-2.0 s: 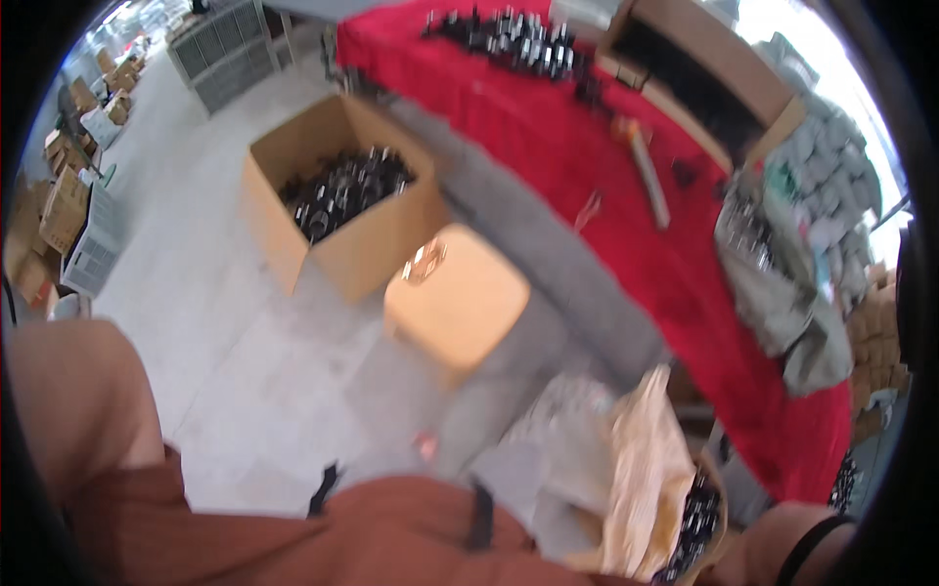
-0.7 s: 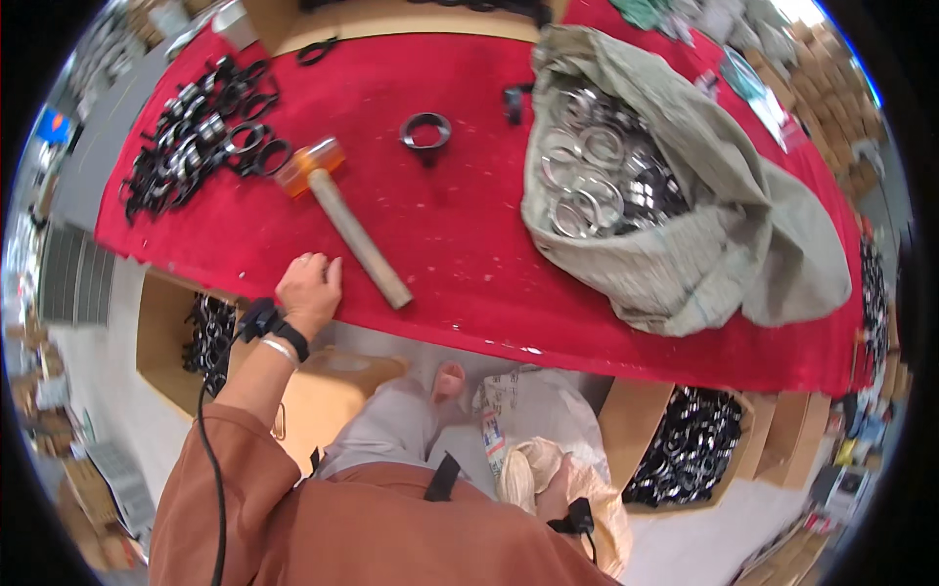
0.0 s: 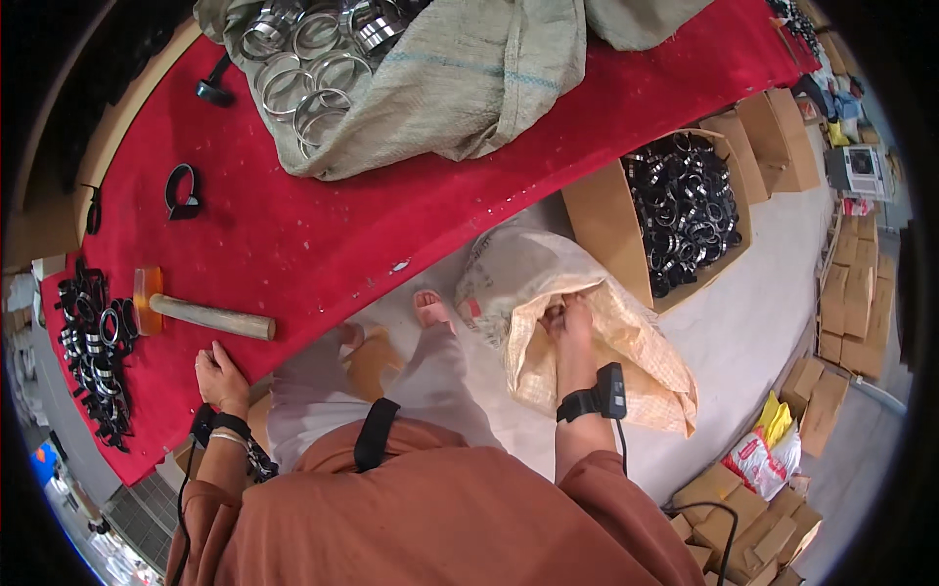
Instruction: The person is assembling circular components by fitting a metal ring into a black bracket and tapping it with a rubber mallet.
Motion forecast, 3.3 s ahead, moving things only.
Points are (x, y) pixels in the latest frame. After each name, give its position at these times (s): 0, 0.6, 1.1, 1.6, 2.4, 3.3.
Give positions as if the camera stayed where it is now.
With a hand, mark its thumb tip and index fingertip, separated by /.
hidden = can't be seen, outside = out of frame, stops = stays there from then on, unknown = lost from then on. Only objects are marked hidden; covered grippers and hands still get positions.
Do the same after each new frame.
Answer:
cream woven sack: (572, 330) (544, 299) (555, 308) (517, 344) (170, 479) (170, 479)
left hand: (214, 344)/(216, 360) (234, 358)/(228, 368) (408, 382)/(394, 345) (516, 285)/(508, 281) (271, 449)/(273, 445) (338, 486)/(341, 482)
right hand: (567, 292)/(562, 291) (528, 225)/(525, 215) (598, 371)/(601, 336) (443, 411)/(446, 393) (354, 403)/(354, 403) (298, 399)/(311, 385)

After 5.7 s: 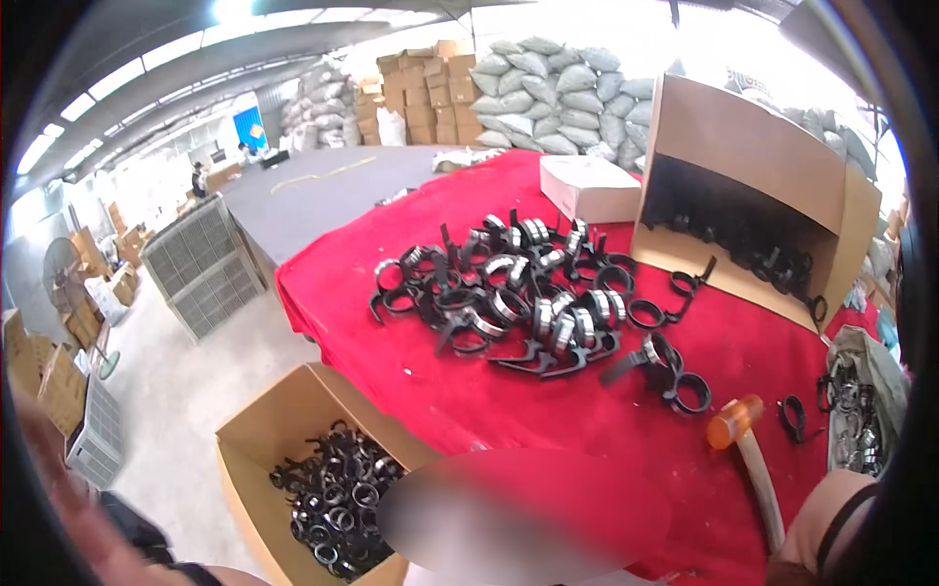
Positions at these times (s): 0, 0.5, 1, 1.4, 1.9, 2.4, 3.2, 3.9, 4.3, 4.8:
orange rubber mallet with wooden handle: (750, 454) (750, 454) (750, 454) (740, 452) (696, 478) (700, 428) (563, 426) (538, 426) (577, 409) (585, 480)
black bracket with metal ring: (660, 353) (660, 353) (660, 353) (651, 350) (543, 405) (516, 449) (522, 454) (516, 457) (512, 442) (510, 441)

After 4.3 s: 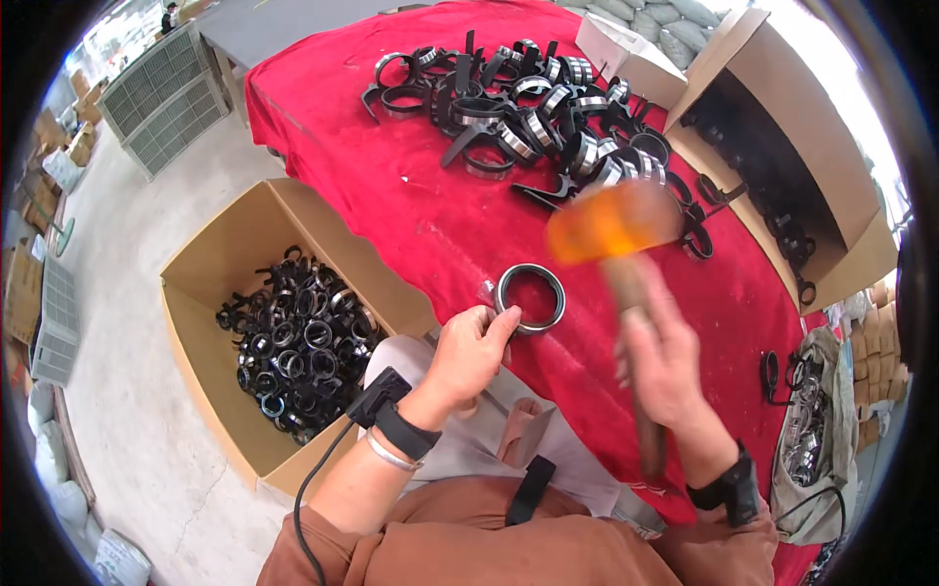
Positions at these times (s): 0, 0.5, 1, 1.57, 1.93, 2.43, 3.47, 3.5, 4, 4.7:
orange rubber mallet with wooden handle: (625, 278) (622, 368) (624, 364) (572, 237) (580, 259) (622, 253) (668, 352) (669, 351) (670, 352) (606, 371)
black bracket with metal ring: (515, 141) (515, 141) (515, 141) (515, 141) (515, 141) (515, 141) (515, 141) (515, 141) (534, 134) (535, 283)
left hand: (511, 312)/(504, 341) (512, 313)/(499, 337) (514, 312)/(502, 334) (511, 308)/(502, 330) (516, 310)/(508, 332) (511, 315)/(504, 335) (334, 210)/(317, 187) (368, 195)/(351, 169) (513, 168)/(501, 192) (501, 322)/(502, 343)
right hand: (635, 313)/(644, 257) (647, 415)/(666, 358) (633, 415)/(644, 359) (585, 285)/(588, 223) (602, 290)/(600, 236) (642, 283)/(635, 236) (676, 370)/(675, 339) (677, 370)/(676, 339) (679, 371)/(671, 342) (634, 422)/(648, 367)

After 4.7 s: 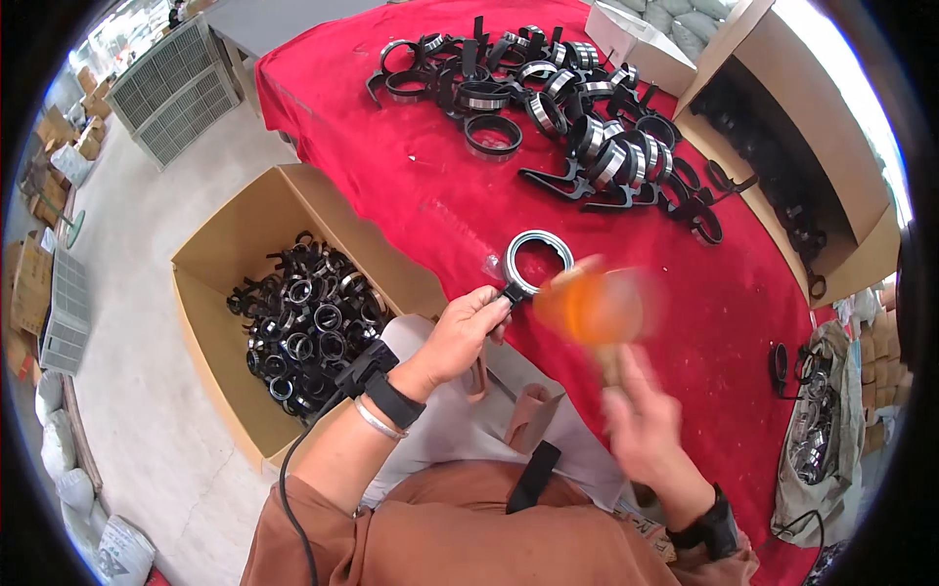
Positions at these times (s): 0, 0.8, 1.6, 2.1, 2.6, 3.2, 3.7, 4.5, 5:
orange rubber mallet with wooden handle: (607, 349) (569, 233) (594, 257) (577, 256) (605, 283) (620, 333) (683, 349) (679, 356) (729, 337)
black bracket with metal ring: (538, 262) (530, 272) (531, 275) (527, 276) (527, 277) (528, 271) (308, 252) hidden hidden
black bracket with metal ring: (493, 135) (493, 135) (493, 135) (493, 135) (493, 135) (493, 135) (493, 135) (546, 206) (548, 276)
left hand: (504, 300)/(505, 322) (515, 283)/(510, 316) (511, 285)/(501, 312) (509, 282)/(500, 309) (505, 287)/(494, 308) (503, 285)/(487, 305) (315, 247)/(304, 232) (513, 236)/(500, 265) (510, 311)/(514, 338)
right hand: (636, 403)/(650, 347) (599, 271)/(594, 213) (609, 289)/(605, 246) (624, 268)/(626, 212) (649, 295)/(651, 253) (629, 375)/(638, 326) (691, 374)/(693, 341) (687, 379)/(688, 345) (690, 394)/(718, 327)

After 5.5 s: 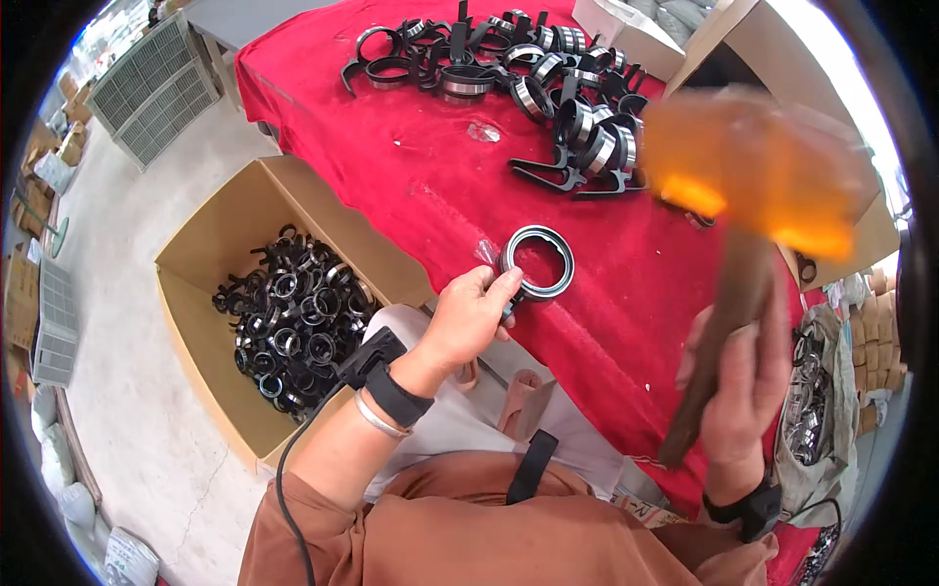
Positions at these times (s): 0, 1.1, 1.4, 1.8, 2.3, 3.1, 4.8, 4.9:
orange rubber mallet with wooden handle: (742, 264) (686, 225) (612, 249) (588, 241) (632, 274) (666, 242) (690, 346) (690, 345)
left hand: (514, 271)/(504, 302) (511, 276)/(496, 307) (511, 273)/(496, 303) (511, 274)/(499, 304) (513, 276)/(498, 304) (507, 276)/(495, 301) (568, 209)/(555, 188) (569, 201)/(555, 183)
right hand: (725, 333)/(750, 252) (683, 276)/(693, 213) (629, 282)/(627, 233) (615, 295)/(618, 231) (644, 305)/(642, 262) (678, 295)/(678, 239) (701, 375)/(700, 342) (700, 375)/(699, 341)

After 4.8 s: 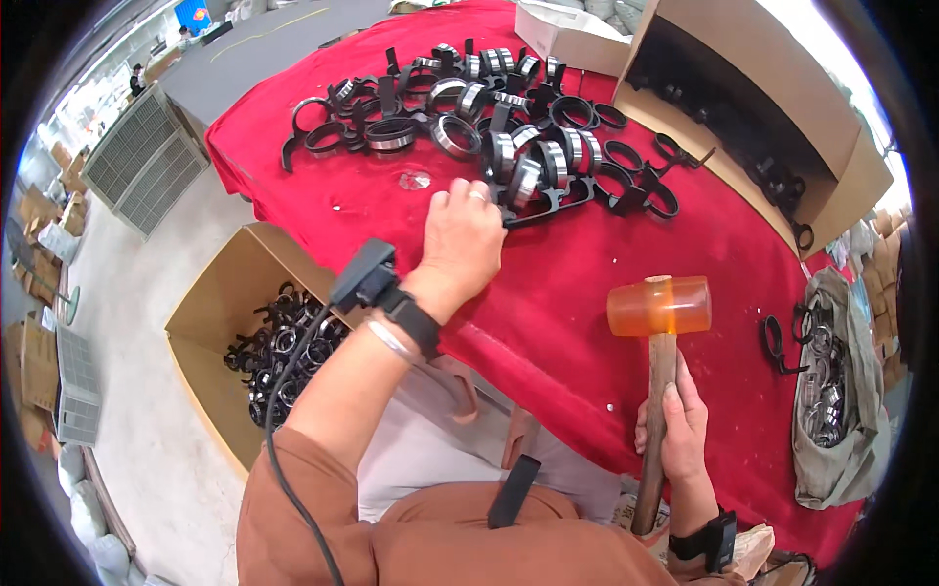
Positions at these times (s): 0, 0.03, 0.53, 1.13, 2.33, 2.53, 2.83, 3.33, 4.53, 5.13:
orange rubber mallet with wooden handle: (662, 356) (662, 355) (653, 358) (623, 367) (518, 287) (584, 196) (561, 289) (530, 283) (585, 348) (650, 368)
black bracket with metal ring: (524, 182) (518, 178) (469, 317) (458, 317) (448, 325) (438, 324) (443, 323) (448, 325) (439, 332) (344, 344)
left hand: (506, 239)/(488, 222) (506, 231)/(488, 216) (450, 343)/(453, 363) (459, 337)/(466, 359) (476, 319)/(473, 349) (464, 322)/(459, 354) (464, 321)/(455, 351) (467, 320)/(457, 345) (438, 302)/(453, 337) (320, 343)/(344, 363)
right hand: (675, 386)/(676, 349) (674, 386)/(675, 348) (656, 397)/(665, 356) (595, 433)/(623, 365) (532, 324)/(530, 277) (600, 269)/(606, 187) (576, 319)/(574, 275) (548, 317)/(543, 268) (602, 391)/(608, 338) (657, 413)/(666, 363)

